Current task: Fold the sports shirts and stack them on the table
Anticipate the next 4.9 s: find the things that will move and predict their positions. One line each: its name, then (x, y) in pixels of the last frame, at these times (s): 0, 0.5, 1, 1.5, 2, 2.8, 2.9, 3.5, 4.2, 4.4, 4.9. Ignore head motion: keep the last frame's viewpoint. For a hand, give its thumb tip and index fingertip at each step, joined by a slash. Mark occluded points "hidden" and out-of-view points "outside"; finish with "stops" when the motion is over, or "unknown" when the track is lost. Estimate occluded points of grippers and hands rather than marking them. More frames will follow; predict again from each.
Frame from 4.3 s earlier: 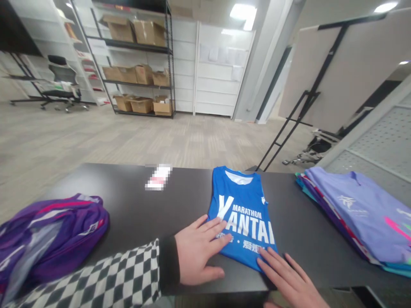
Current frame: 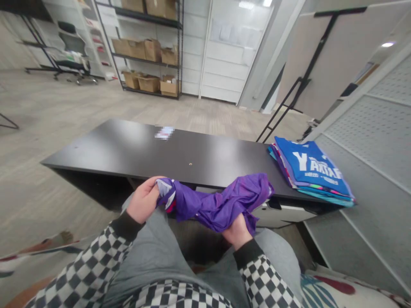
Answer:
purple T-shirt with pink-striped sleeve: (215, 205) (197, 200) (179, 223) (177, 234) (207, 240) (193, 227) (193, 227) (192, 225) (190, 232) (191, 222) (234, 264)
left hand: (167, 182)/(168, 181) (125, 174)/(129, 173) (148, 183)/(157, 180) (183, 218)/(195, 213) (196, 229)/(199, 223) (156, 191)/(161, 195) (155, 192)/(157, 197) (159, 185)/(147, 187) (152, 171)/(144, 173) (162, 179)/(150, 181) outside
right hand: (219, 201)/(212, 199) (253, 196)/(237, 189) (197, 236)/(198, 239) (177, 241)/(177, 219) (216, 200)/(219, 202) (238, 209)/(234, 210) (240, 207)/(236, 209) (247, 205)/(253, 211) (245, 211)/(249, 211) (251, 199)/(251, 199) (247, 190)/(251, 189)

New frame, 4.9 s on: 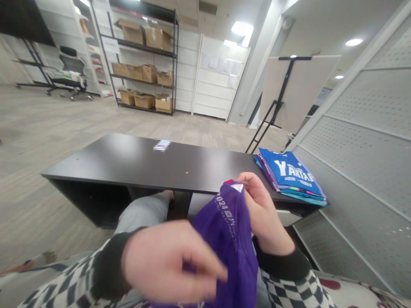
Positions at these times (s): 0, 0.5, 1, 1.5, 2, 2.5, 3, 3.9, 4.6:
purple T-shirt with pink-striped sleeve: (228, 240) (199, 234) (193, 213) (213, 211) (210, 196) (208, 185) stops
left hand: (219, 279)/(229, 274) (203, 192)/(196, 201) (177, 193)/(164, 194) (176, 208)/(170, 209) (174, 174)/(174, 175) (190, 162)/(191, 154) (182, 154)/(180, 154) (206, 154)/(203, 149) (205, 155)/(202, 150)
right hand: (234, 182)/(238, 184) (223, 211)/(211, 202) (250, 189)/(247, 190) (276, 174)/(269, 174) (273, 172)/(268, 182) (228, 165)/(233, 157) (240, 161)/(236, 158) (229, 161)/(230, 156) (249, 178)/(248, 177)

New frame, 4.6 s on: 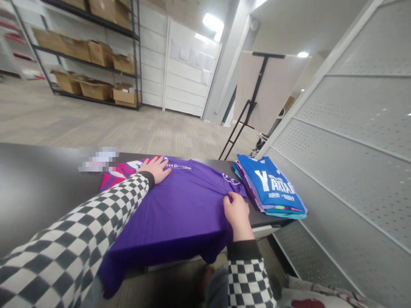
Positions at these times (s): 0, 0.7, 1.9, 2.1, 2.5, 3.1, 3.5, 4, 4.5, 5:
purple T-shirt with pink-striped sleeve: (177, 214) (177, 212) (184, 211) (190, 213) (188, 214) (187, 211) (189, 208) (189, 202) (190, 204) (192, 202)
left hand: (170, 168)/(167, 160) (156, 151)/(157, 143) (156, 165)/(157, 161) (196, 200)/(201, 190) (160, 167)/(161, 166) (157, 164)/(157, 165) (160, 164)/(156, 164) (163, 161)/(164, 159) (173, 175)/(173, 172) (173, 175)/(173, 172)
right hand: (227, 196)/(226, 193) (222, 197)/(226, 191) (220, 194)/(217, 187) (215, 196)/(213, 191) (202, 196)/(197, 186) (215, 190)/(212, 191) (200, 194)/(197, 190) (171, 216)/(168, 208) (157, 250)/(150, 257) (158, 260)/(164, 261)

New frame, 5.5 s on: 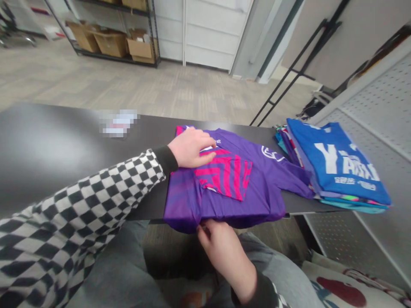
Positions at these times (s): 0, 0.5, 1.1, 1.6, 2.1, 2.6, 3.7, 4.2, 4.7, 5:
purple T-shirt with pink-striped sleeve: (225, 180) (209, 184) (206, 184) (201, 187) (198, 185) (196, 185) (205, 181) (206, 180) (206, 181) (202, 182)
left hand: (214, 158)/(213, 153) (221, 174)/(223, 167) (217, 167)/(221, 166) (206, 146)/(199, 151) (181, 148)/(183, 143) (206, 161)/(209, 148) (237, 165)/(238, 152) (238, 166)/(239, 151) (236, 152)/(238, 143) (237, 154)/(237, 141)
right hand: (202, 227)/(200, 234) (281, 192)/(276, 209) (256, 159)/(252, 162) (234, 171)/(226, 170) (239, 173)/(233, 168) (230, 180)/(231, 164) (224, 266)/(221, 264) (224, 221)/(227, 238) (215, 223)/(225, 242) (243, 199)/(240, 212)

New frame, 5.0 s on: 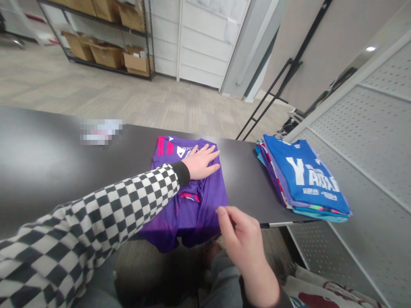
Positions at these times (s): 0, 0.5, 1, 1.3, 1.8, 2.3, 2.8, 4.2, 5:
purple T-shirt with pink-striped sleeve: (186, 192) (191, 190) (191, 189) (189, 182) (189, 182) (190, 187) (187, 223) (194, 172) (195, 168)
left hand: (218, 164)/(219, 152) (166, 147)/(163, 143) (169, 130)/(166, 131) (153, 132)/(154, 128) (141, 250)/(140, 237) (167, 273)/(163, 252) outside (175, 117)/(179, 120) (171, 119)/(170, 110)
right hand: (219, 208)/(217, 221) (214, 148)/(214, 146) (213, 136)/(216, 136) (231, 136)/(229, 139) (220, 240)/(222, 243) (196, 250)/(202, 240) outside (216, 123)/(212, 130) (213, 125)/(213, 119)

